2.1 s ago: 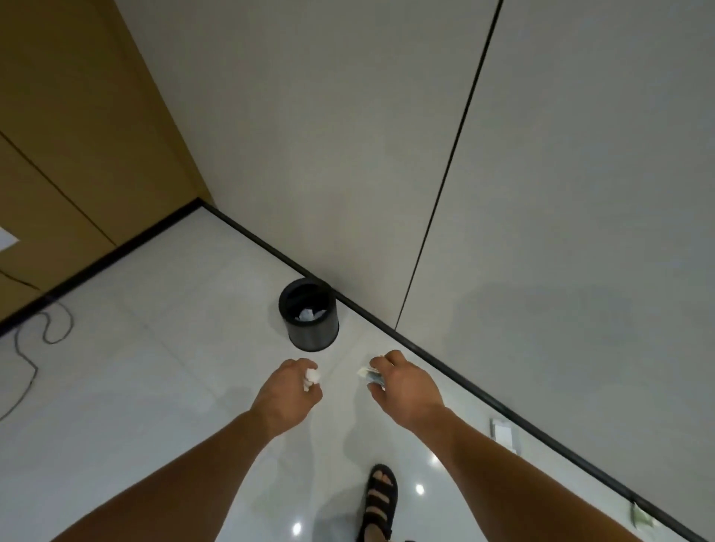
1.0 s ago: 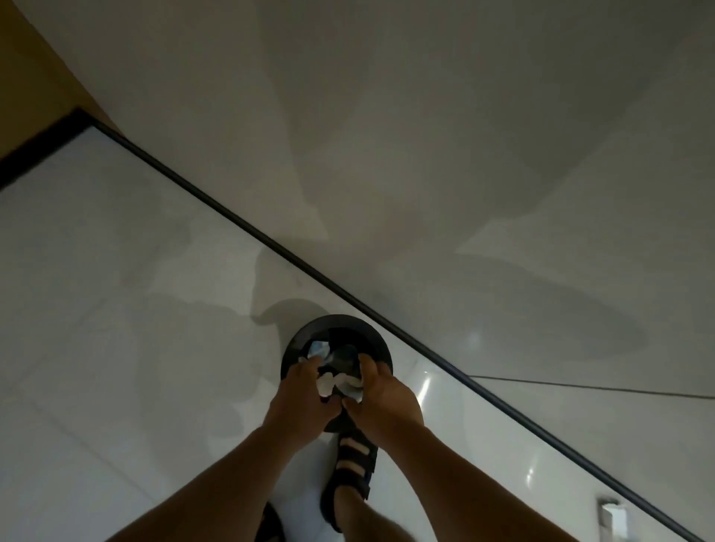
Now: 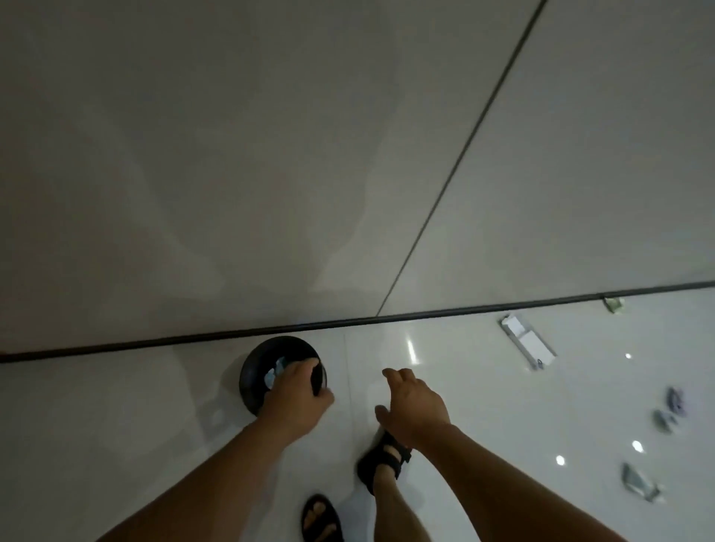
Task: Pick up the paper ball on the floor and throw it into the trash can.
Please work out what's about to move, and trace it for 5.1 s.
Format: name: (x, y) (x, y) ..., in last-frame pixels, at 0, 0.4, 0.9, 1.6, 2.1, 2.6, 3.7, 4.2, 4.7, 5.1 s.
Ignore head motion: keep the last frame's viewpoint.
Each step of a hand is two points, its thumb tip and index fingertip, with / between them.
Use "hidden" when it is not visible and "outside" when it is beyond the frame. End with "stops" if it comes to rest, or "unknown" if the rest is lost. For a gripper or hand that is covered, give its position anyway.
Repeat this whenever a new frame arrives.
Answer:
crushed blue and white paper cup: (636, 481) (636, 481) (636, 481) (636, 481) (636, 481) (636, 481) (636, 474) outside outside outside
crushed green and white paper cup: (655, 492) (655, 492) (655, 492) (655, 492) (655, 492) (664, 497) (615, 444) outside outside outside
left hand: (330, 385)/(313, 356) (578, 437)/(554, 388) outside outside (693, 472)/(679, 452) (673, 476)/(660, 459) (622, 442)/(619, 442) outside outside outside
right hand: (375, 403)/(384, 366) (626, 495)/(639, 460) outside outside (693, 512)/(706, 494) (673, 505)/(676, 492) (632, 485)/(641, 470) outside outside outside

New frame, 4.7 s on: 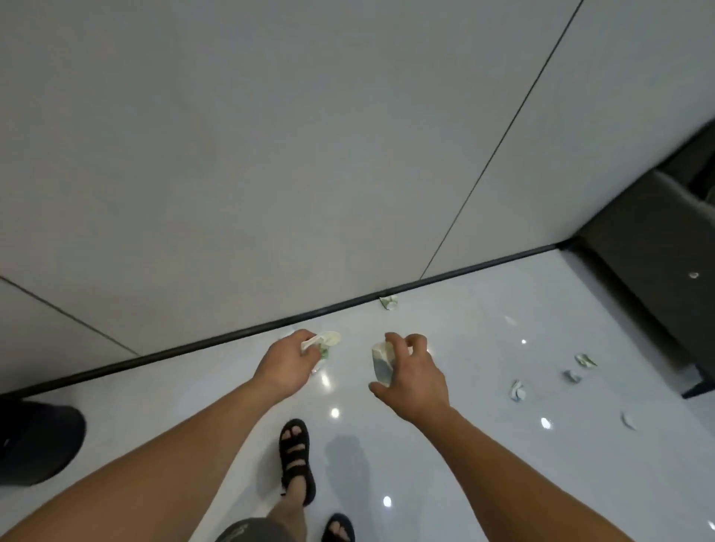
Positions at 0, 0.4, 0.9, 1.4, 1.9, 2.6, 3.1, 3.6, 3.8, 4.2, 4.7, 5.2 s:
crushed blue and white paper cup: (383, 363) (202, 412) outside outside outside hidden hidden hidden hidden hidden hidden hidden
crushed green and white paper cup: (322, 345) (129, 409) outside outside outside hidden hidden hidden hidden hidden hidden hidden
left hand: (315, 346)/(318, 342) (116, 416)/(123, 415) outside outside outside outside (72, 410)/(89, 392) (254, 417)/(267, 398) (314, 385)/(322, 372) (388, 348)/(388, 338) (406, 365)/(402, 357) (384, 375)/(379, 370)
right hand: (367, 386)/(386, 339) (199, 449)/(204, 377) outside outside outside outside (91, 460)/(138, 437) (263, 476)/(304, 468) (323, 444)/(361, 440) (413, 396)/(443, 393) (431, 385)/(452, 381) (411, 398)/(423, 394)

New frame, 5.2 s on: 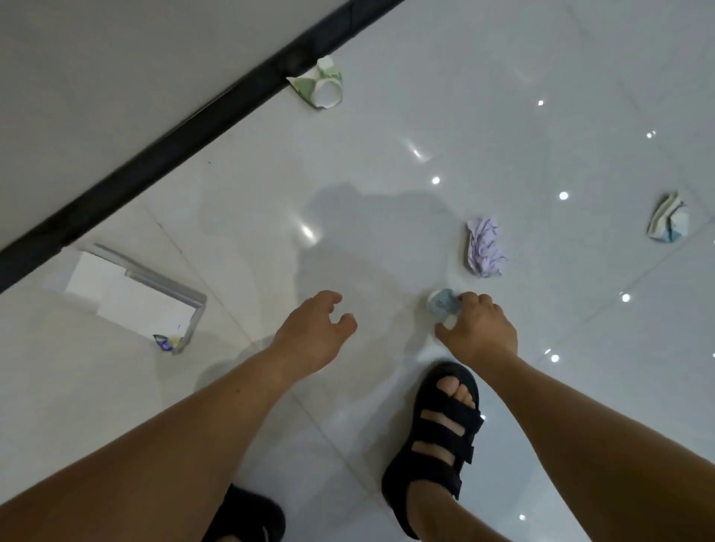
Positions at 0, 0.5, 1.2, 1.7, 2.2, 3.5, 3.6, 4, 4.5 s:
crushed blue and cream paper cup: (445, 304) (185, 361) (34, 453) hidden hidden hidden hidden hidden hidden
open white cardboard box: (134, 300) (134, 300) (110, 320) outside hidden outside outside outside outside
left hand: (353, 311)/(340, 292) (150, 349)/(158, 343) outside/(5, 445) unknown
right hand: (436, 324)/(460, 300) (193, 416)/(183, 309) (133, 365)/(125, 295) unknown

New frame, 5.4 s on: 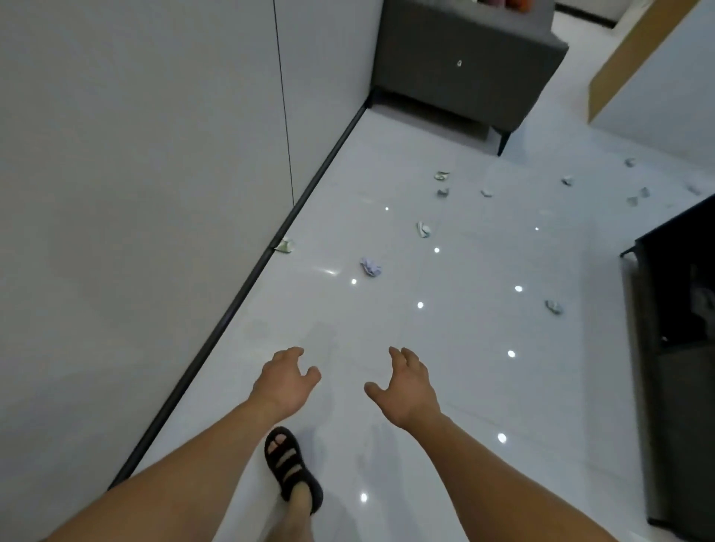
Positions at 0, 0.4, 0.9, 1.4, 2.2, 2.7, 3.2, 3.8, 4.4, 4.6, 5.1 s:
lilac paper ball: (370, 267) (370, 267) (370, 267) (370, 267) (346, 253) (294, 262) (285, 267) (257, 201) (229, 290) (167, 382) outside
torn green and white paper cup: (283, 246) (283, 246) (283, 246) (283, 246) (283, 246) (283, 246) (293, 248) (292, 177) (254, 196) (176, 282) outside
left hand: (315, 365)/(299, 346) (332, 255)/(320, 247) (359, 222)/(345, 221) (336, 222)/(326, 223) (336, 245)/(331, 252) (298, 257)/(298, 262) (291, 260)/(287, 265) (261, 196)/(263, 195) (225, 286)/(240, 286) (160, 471)/(195, 453) unknown
right hand: (368, 381)/(393, 346) (391, 296)/(413, 279) (405, 244)/(413, 223) (369, 238)/(374, 223) (343, 257)/(343, 243) (303, 245)/(300, 233) (293, 250)/(289, 239) (292, 181)/(282, 164) (268, 199)/(220, 177) (195, 294)/(121, 268) outside

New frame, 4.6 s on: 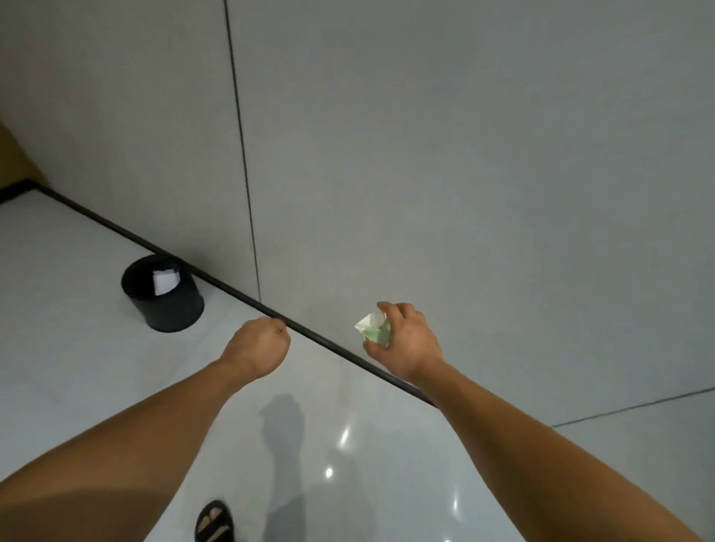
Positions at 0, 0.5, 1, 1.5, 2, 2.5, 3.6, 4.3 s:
lilac paper ball: (320, 329) (175, 252) (40, 180) (69, 189) (126, 250) hidden hidden hidden
torn green and white paper cup: (374, 327) (153, 244) (118, 170) (114, 187) (148, 251) hidden hidden hidden
left hand: (271, 332)/(276, 348) (74, 242)/(77, 256) (58, 190)/(43, 179) (74, 197)/(79, 189) (125, 257)/(132, 248) (108, 217)/(120, 211) (62, 297)/(135, 286) outside
right hand: (365, 339)/(379, 300) (144, 256)/(159, 217) (110, 180)/(127, 153) (99, 193)/(129, 175) (134, 252)/(164, 246) (132, 224)/(165, 218) (13, 368)/(62, 406) outside

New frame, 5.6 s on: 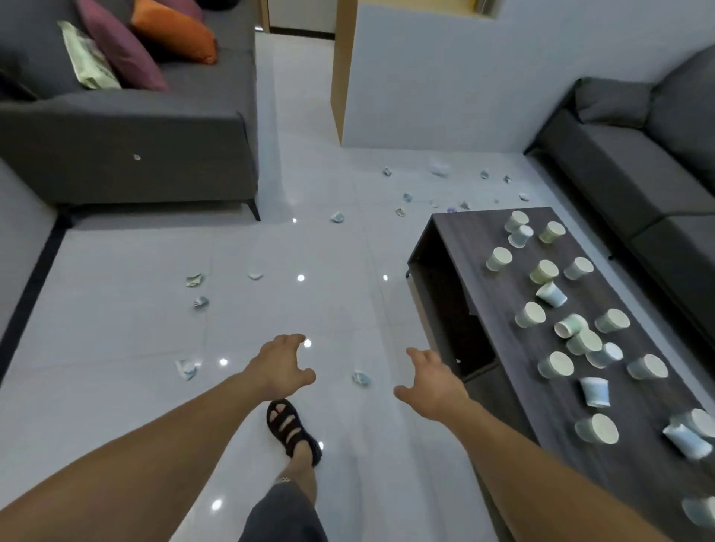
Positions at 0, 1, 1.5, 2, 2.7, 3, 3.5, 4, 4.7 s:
crumpled blue and white paper cup: (361, 379) (358, 376) (327, 334) (230, 364) (159, 400) (173, 408) (136, 435) outside hidden
flattened white and blue paper cup: (187, 369) (187, 369) (187, 369) (187, 369) (187, 369) (191, 377) (153, 393) outside hidden
left hand: (314, 371)/(300, 334) (339, 359)/(332, 351) (334, 332)/(327, 330) (240, 362)/(232, 365) (167, 392)/(153, 401) (179, 399)/(166, 410) (144, 423)/(131, 439) outside unknown
right hand: (396, 385)/(410, 346) (356, 380)/(359, 367) (328, 347)/(326, 329) (256, 349)/(251, 329) (181, 369)/(164, 355) (193, 378)/(175, 372) (155, 397)/(129, 393) outside unknown

